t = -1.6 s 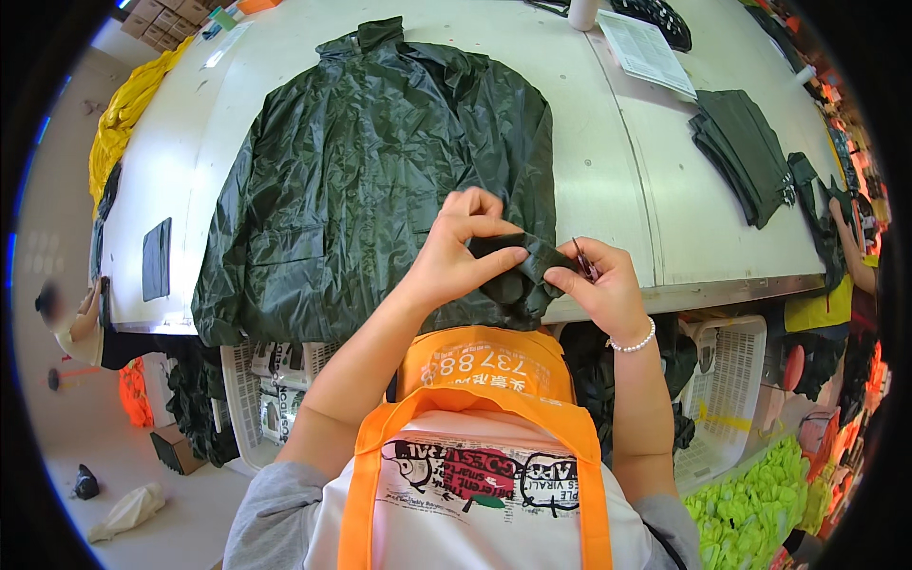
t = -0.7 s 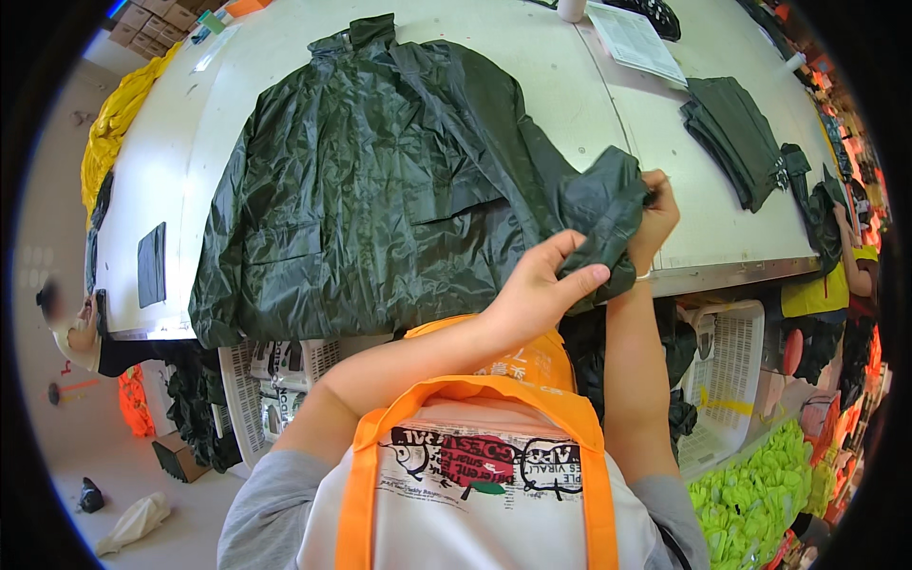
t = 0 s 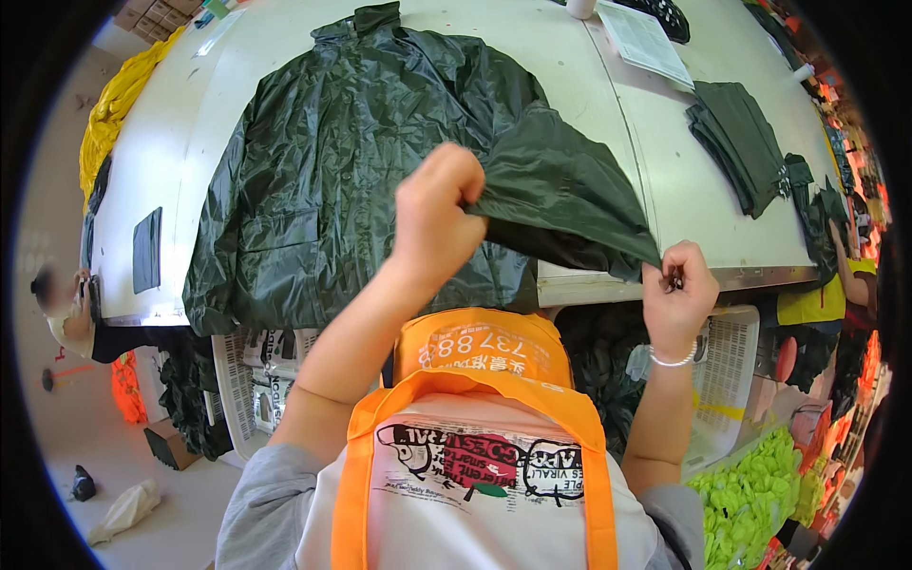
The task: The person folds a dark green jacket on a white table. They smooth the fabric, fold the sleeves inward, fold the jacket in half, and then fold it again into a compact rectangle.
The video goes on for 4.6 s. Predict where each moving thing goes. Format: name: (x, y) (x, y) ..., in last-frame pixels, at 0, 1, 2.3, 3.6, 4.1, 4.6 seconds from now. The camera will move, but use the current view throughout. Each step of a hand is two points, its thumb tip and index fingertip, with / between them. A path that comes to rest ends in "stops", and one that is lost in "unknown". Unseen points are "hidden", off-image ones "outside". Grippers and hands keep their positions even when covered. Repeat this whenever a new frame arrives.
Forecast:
dark green jacket: (363, 171) (396, 177) (366, 182) (346, 211) (338, 189) (326, 187)
small thread snips: (673, 281) (602, 259) hidden hidden (321, 245) (310, 241)
left hand: (480, 200)/(468, 189) (543, 256)/(548, 255) (329, 186)/(312, 157) (363, 297)/(371, 283) (381, 235)/(391, 230) (385, 241)/(392, 234)
right hand: (643, 260)/(665, 273) (583, 270)/(598, 263) (493, 160)/(483, 131) (396, 284)/(405, 290) (405, 247)/(413, 229) (399, 243)/(406, 231)

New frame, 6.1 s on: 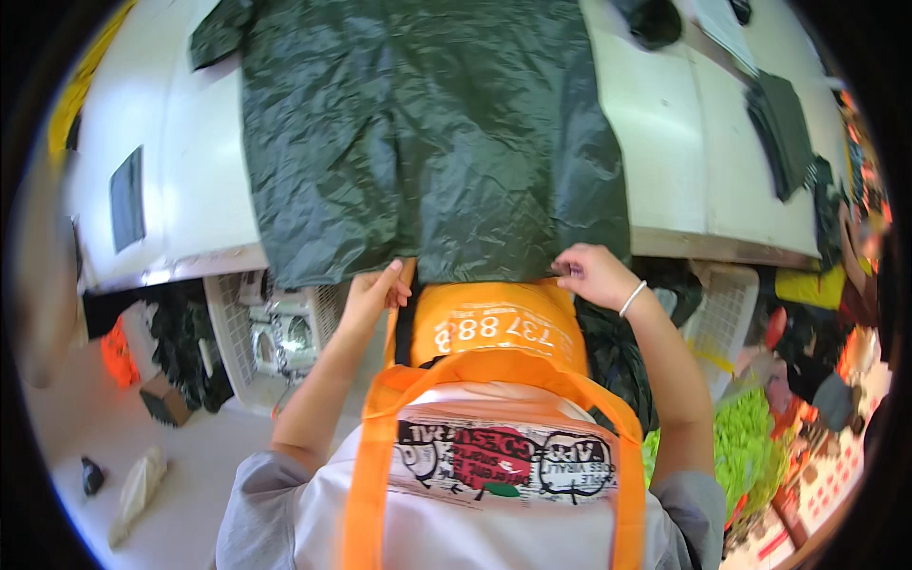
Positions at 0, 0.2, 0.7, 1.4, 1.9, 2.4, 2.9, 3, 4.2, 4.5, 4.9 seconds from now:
dark green jacket: (428, 121) (415, 129) (402, 128) (407, 85) (472, 18) outside outside outside outside (285, 21) (254, 20)
small thread snips: (566, 269) (529, 252) (415, 262) (577, 180) (734, 129) outside stops
left hand: (399, 260)/(408, 289) (379, 270)/(392, 280) (399, 264)/(413, 270) (356, 311)/(355, 320) (497, 108)/(487, 67) (462, 55)/(447, 59) unknown
right hand: (563, 280)/(564, 264) (518, 264)/(526, 241) (429, 266)/(430, 247) (544, 198)/(555, 183) (730, 127)/(734, 127) outside outside outside outside outside outside

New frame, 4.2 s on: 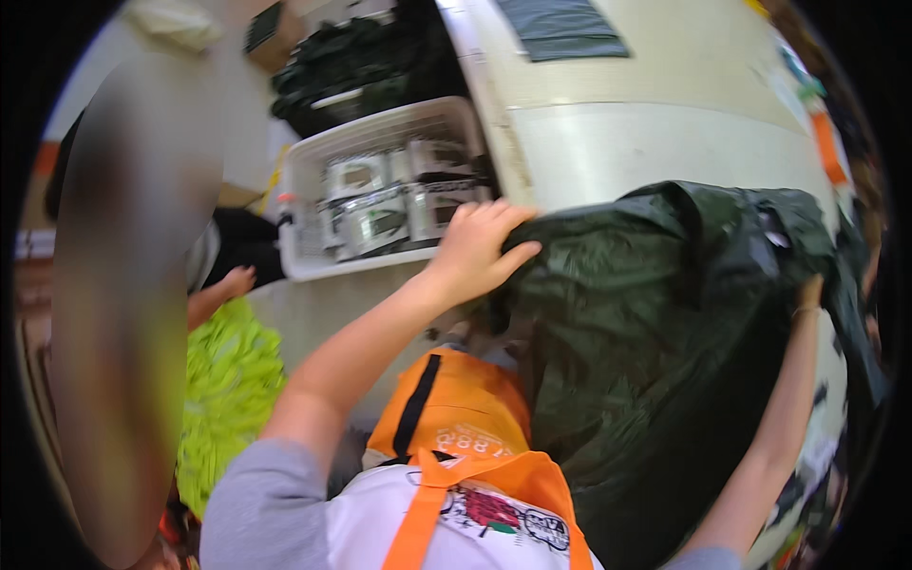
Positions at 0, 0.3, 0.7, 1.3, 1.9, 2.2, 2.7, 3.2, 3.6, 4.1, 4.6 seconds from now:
dark green jacket: (648, 342) (630, 279) (639, 245) (664, 188) (658, 344) (701, 353) (705, 362) (710, 358) (667, 393) (649, 392) (641, 352)
left hand: (535, 258)/(526, 219) (610, 244)/(616, 201) (589, 104)/(584, 70) (592, 137)/(597, 102) (573, 100)/(579, 75) (708, 169)/(709, 140) (744, 178)/(731, 162) (726, 216)/(740, 198) (606, 252)/(627, 221) (560, 265)/(572, 234) (473, 170)/(454, 167)
right hand: (791, 254)/(795, 247) (650, 318)/(677, 296) (664, 311)/(699, 287) (849, 214)/(847, 213) (633, 510)/(628, 518) (711, 542)/(712, 529) (729, 565)/(730, 557) (721, 511)/(726, 520) (637, 477)/(660, 480) (616, 522)/(639, 522) (551, 519)/(587, 513)

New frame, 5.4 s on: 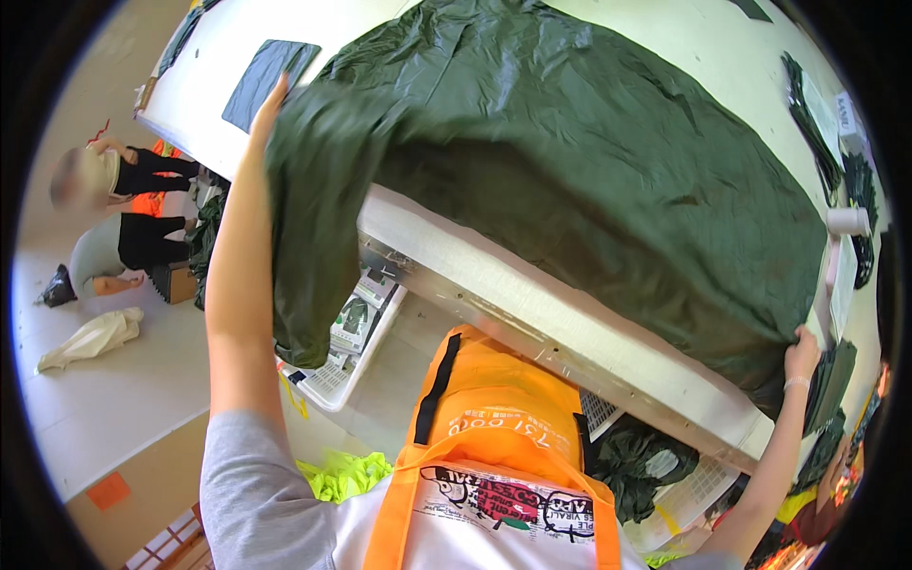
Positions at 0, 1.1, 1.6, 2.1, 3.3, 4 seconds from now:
dark green jacket: (549, 164) (519, 157) (494, 156) (585, 165) (584, 159) (587, 226)
left hand: (280, 84)/(318, 99) (334, 156)/(323, 152) (332, 158)/(322, 154) (463, 172)/(478, 132) (462, 15)/outside (362, 190)/(353, 158)
right hand: (798, 353)/(798, 338) (534, 312)/(546, 308) (581, 271)/(596, 275) (721, 303)/(728, 317) (764, 171)/(753, 136) (729, 375)/(742, 336)

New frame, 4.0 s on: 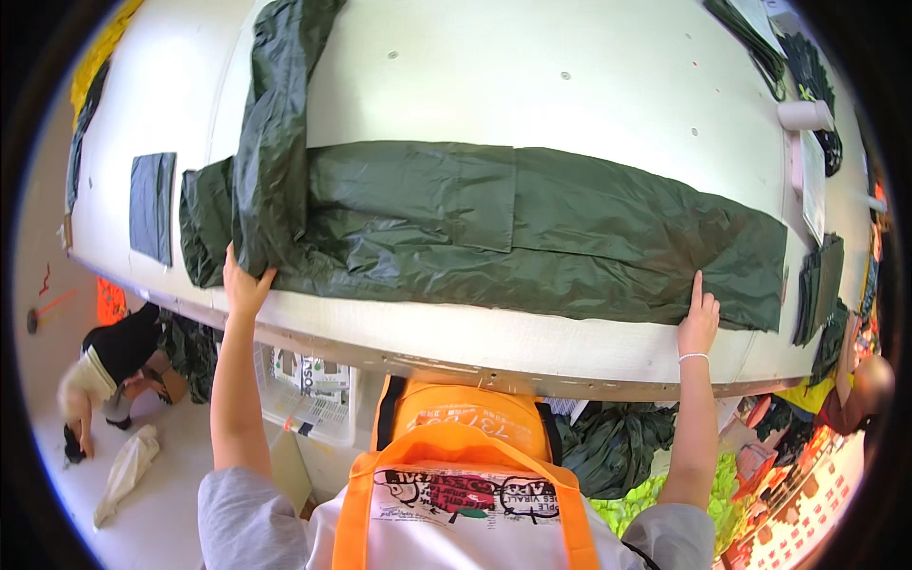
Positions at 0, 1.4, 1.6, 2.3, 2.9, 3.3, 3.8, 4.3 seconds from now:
dark green jacket: (484, 228) (304, 287) (282, 315) (534, 274) (545, 253) (481, 234) (335, 241) (349, 247)
left hand: (267, 272)/(246, 246) (260, 289)/(231, 260) (243, 222)/(247, 218) (365, 219)/(303, 200) (476, 221)/(432, 174) (539, 249)/(507, 207) (536, 251)/(524, 216) (512, 278)/(504, 249)

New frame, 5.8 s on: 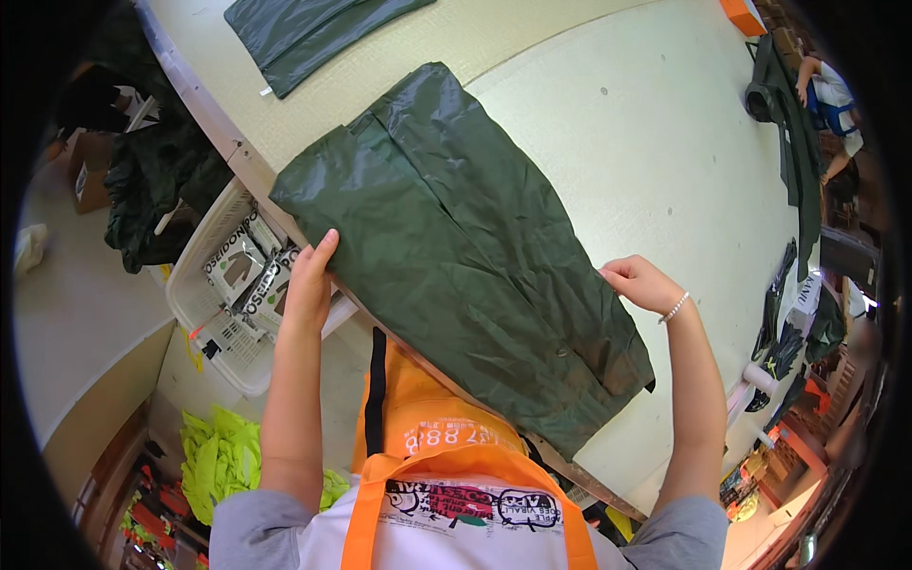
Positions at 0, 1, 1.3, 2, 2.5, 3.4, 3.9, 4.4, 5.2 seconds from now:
dark green jacket: (463, 256) (440, 254) (432, 258) (439, 259) (461, 254) (487, 290) (494, 298) (493, 305) (516, 301)
left hand: (330, 229)/(346, 225) (327, 185)/(339, 186) (297, 199)/(348, 185) (347, 222)/(348, 208) (346, 254)/(297, 226) (371, 299)/(360, 280) (366, 286)/(382, 308) (459, 299)/(456, 244) (560, 314)/(583, 283)
right hand: (596, 276)/(601, 290) (450, 170)/(444, 158) (421, 178)/(415, 175) (399, 165)/(418, 153) (485, 139)/(488, 114) (479, 162)/(487, 165) (505, 187)/(518, 181) (455, 212)/(457, 161) (606, 384)/(625, 377)

